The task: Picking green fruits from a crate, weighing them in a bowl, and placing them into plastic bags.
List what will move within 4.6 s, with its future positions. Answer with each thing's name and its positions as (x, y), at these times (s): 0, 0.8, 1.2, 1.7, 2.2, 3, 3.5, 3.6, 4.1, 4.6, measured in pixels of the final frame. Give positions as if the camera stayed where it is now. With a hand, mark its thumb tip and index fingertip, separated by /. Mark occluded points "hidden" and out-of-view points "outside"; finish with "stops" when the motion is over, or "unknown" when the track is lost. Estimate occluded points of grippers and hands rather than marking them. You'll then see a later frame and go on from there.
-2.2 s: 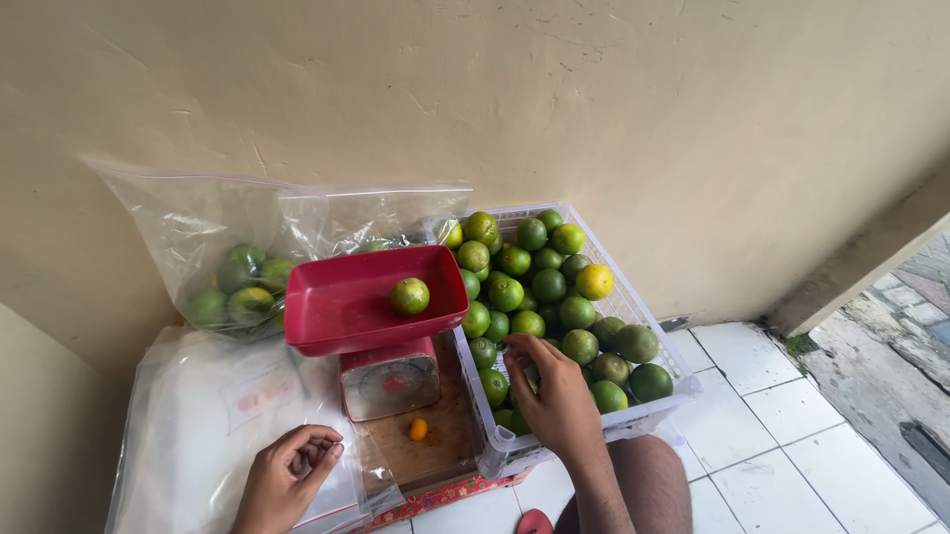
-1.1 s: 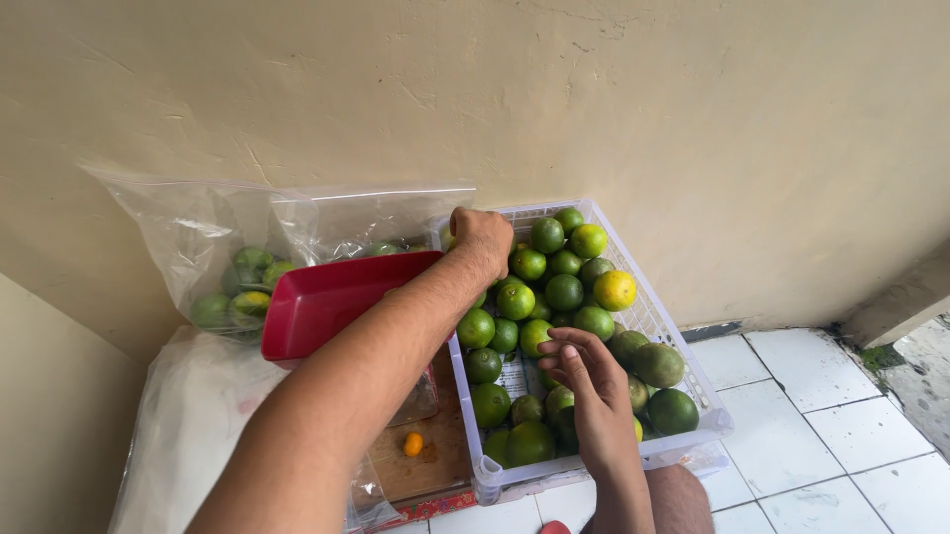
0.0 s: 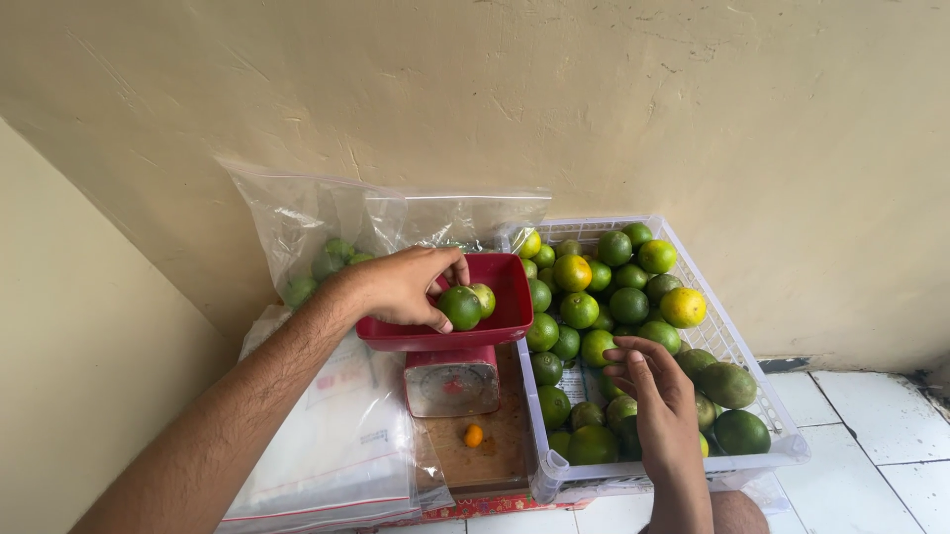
dark green citrus fruit: (459, 307) (487, 310) (474, 313) (474, 313) (474, 313) (486, 312) stops
left hand: (446, 334)/(463, 290) (483, 331)/(490, 297) (479, 291)/(481, 284) (479, 285)/(483, 283) (471, 303)/(475, 287) (468, 332)/(488, 304) (458, 323)/(464, 303) (467, 316)/(472, 303) (461, 322)/(463, 295) (461, 323)/(472, 289)

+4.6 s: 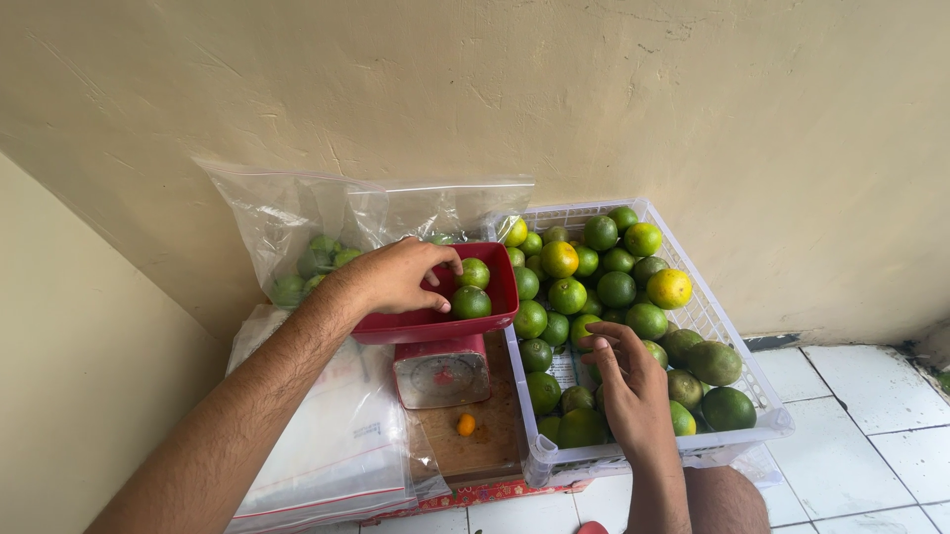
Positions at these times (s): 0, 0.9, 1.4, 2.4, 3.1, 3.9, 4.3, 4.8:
mottled green citrus fruit: hidden hidden hidden hidden (651, 326) (409, 270) (410, 283) (406, 278)
left hand: (447, 313)/(457, 278) (454, 459)/(457, 469) (461, 446)/(463, 449) (443, 443)/(448, 449) (339, 413)/(347, 422) stops
right hand: (601, 338)/(585, 333) (597, 343)/(582, 334) (655, 352)/(632, 345) (619, 372)/(647, 334) (603, 347)/(624, 310) (360, 306)/(365, 265) (370, 319)/(372, 274) (373, 314)/(377, 274)

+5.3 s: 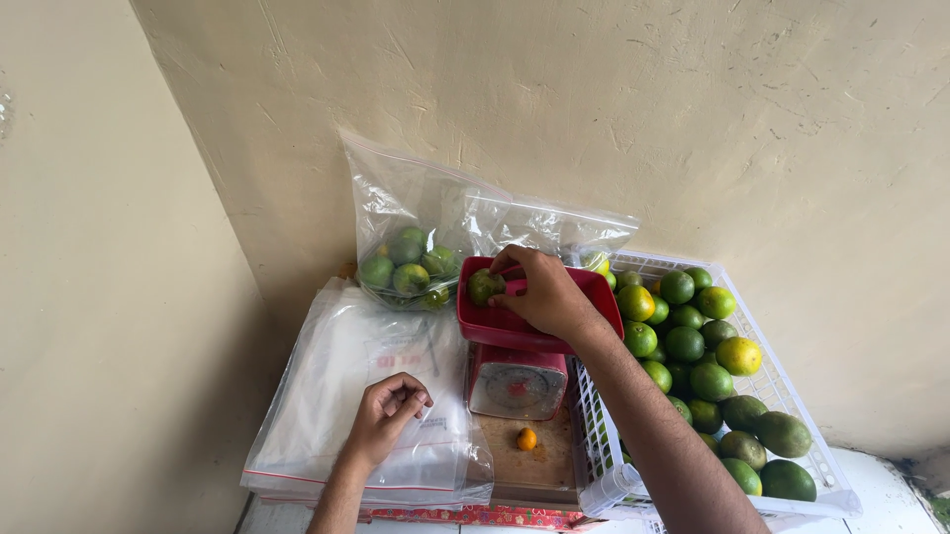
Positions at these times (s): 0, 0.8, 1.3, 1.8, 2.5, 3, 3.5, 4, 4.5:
mottled green citrus fruit: (485, 286) (516, 288) stops
yellow-green citrus fruit: (597, 264) (597, 264) (597, 264) (597, 264) hidden hidden (560, 260) (495, 282) (507, 286)
left hand: (425, 394)/(425, 405) (449, 411)/(442, 413) (541, 425)/(535, 422) (662, 311)/(651, 303) (607, 280)/(609, 270) (624, 267)/(632, 258) (556, 281)/(572, 254) (487, 295)/(496, 279) (501, 299)/(514, 276)
right hand: (493, 304)/(492, 272) (687, 370)/(687, 351) (771, 403)/(757, 383) (817, 422)/(797, 405) (827, 445)/(797, 433) (823, 446)/(797, 437) (802, 441)/(784, 433) (791, 424)/(767, 419) (791, 428)/(767, 424)

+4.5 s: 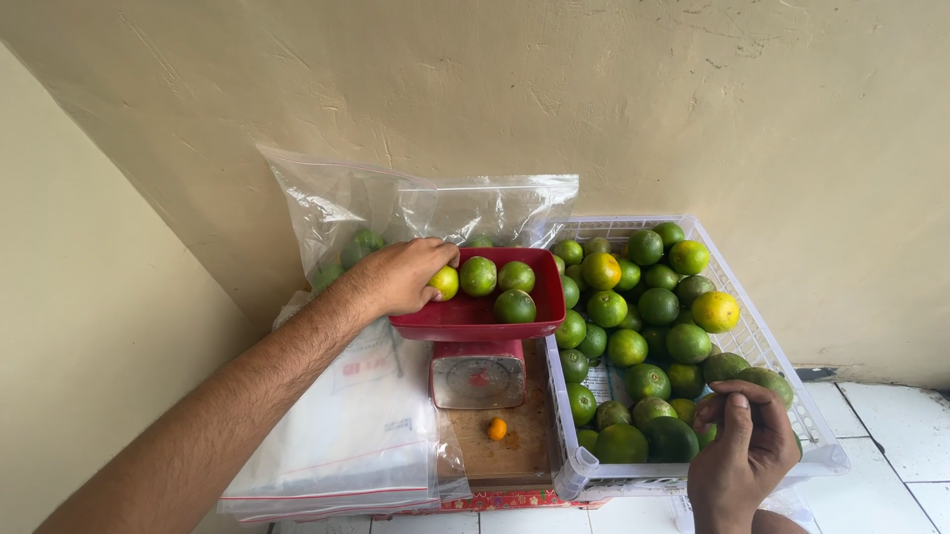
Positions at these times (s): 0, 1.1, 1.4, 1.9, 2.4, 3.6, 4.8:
orange-green citrus fruit: (601, 271) (601, 271) (601, 271) (608, 274) (624, 285) (614, 380) (614, 380)
left hand: (437, 296)/(447, 270) (504, 286)/(503, 264) (572, 278)/(572, 256) (596, 295)/(597, 270) (603, 304)/(630, 276) (578, 299)/(605, 271) (492, 325)/(490, 282)
right hand: (741, 394)/(717, 393) (740, 393)/(717, 388) (745, 390)/(719, 387) (758, 392)/(730, 390) (764, 388)/(736, 386) (715, 368)/(692, 360) (702, 367)/(679, 358)

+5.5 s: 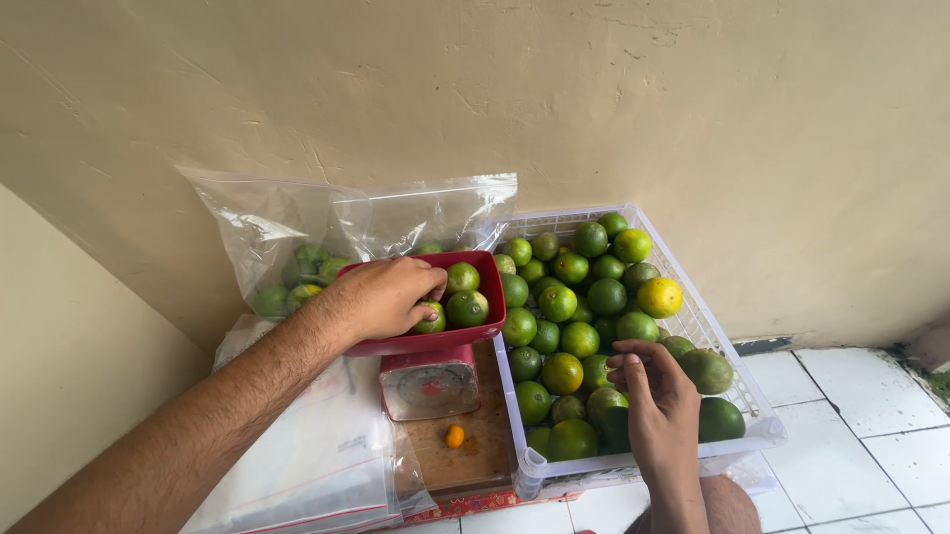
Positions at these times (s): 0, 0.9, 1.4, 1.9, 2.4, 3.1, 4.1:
large dull green citrus fruit: (705, 371) (705, 371) (705, 371) (705, 371) (705, 371) (705, 371) (677, 385)
left hand: (430, 314)/(427, 303) (530, 320)/(518, 316) (581, 384)/(578, 360) (578, 395)/(569, 367) (579, 392)/(571, 365) (584, 395)/(574, 366) (681, 419)/(687, 356)
right hand: (633, 355)/(612, 351) (637, 355)/(616, 350) (644, 358)/(623, 352) (700, 370)/(679, 359) (738, 389)/(713, 372) (767, 420)/(757, 394) (764, 430)/(756, 401)

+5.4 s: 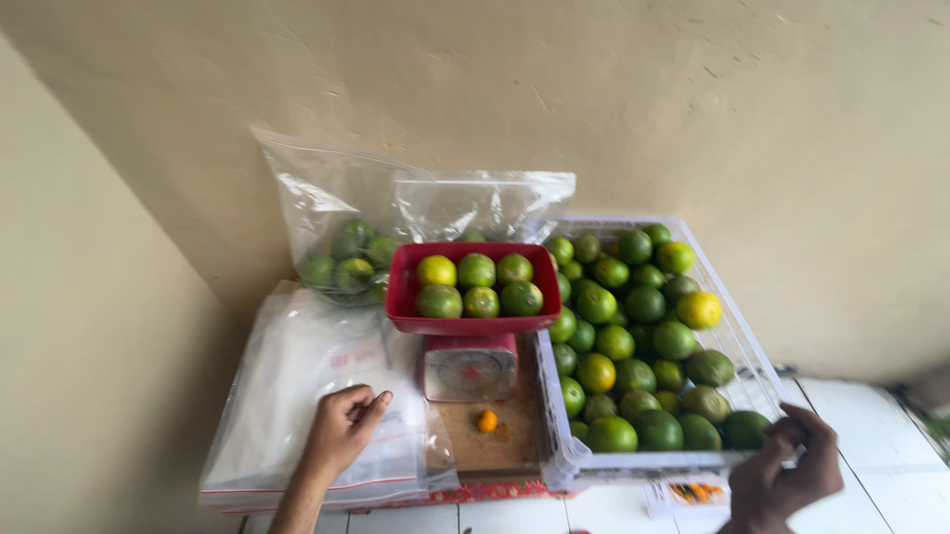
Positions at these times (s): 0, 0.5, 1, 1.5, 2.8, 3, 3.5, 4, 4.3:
olive green citrus fruit: (638, 406) (638, 406) (638, 406) (638, 406) (644, 380) (634, 381) (562, 294) (530, 262) (535, 263)
left hand: (387, 396)/(351, 421) (388, 411)/(355, 429) (385, 411)/(352, 424) (382, 405)/(351, 422) (378, 403)/(347, 423) (379, 404)/(348, 422) (368, 392)/(340, 415) stops
right hand: (788, 440)/(786, 407) (637, 348)/(626, 337) (664, 355)/(644, 349) (673, 355)/(663, 348) (601, 383)/(632, 336) (607, 377)/(612, 360) (532, 312)/(550, 271) (508, 266)/(531, 249) (510, 268)/(525, 239)

